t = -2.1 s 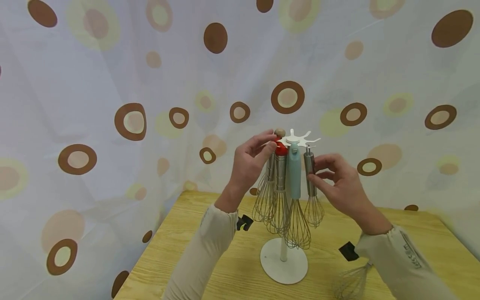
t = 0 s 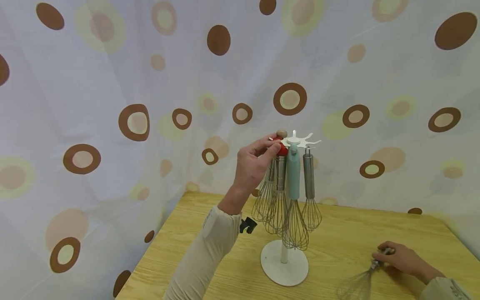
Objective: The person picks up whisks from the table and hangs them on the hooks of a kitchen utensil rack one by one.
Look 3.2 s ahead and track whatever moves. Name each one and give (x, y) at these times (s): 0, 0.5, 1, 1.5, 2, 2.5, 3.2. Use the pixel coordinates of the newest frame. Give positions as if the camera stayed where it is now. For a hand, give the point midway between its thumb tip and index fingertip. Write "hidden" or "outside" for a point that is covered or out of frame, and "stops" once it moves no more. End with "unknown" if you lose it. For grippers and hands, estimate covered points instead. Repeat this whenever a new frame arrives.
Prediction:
large steel whisk: (370, 270) (377, 273) (374, 266) (363, 247) (338, 219) (324, 192) (316, 197)
left hand: (284, 145) (284, 146) (282, 145) (280, 146) (276, 144) stops
right hand: (375, 246) (376, 247) (367, 239) (357, 215) (337, 195) (325, 175) (315, 179)

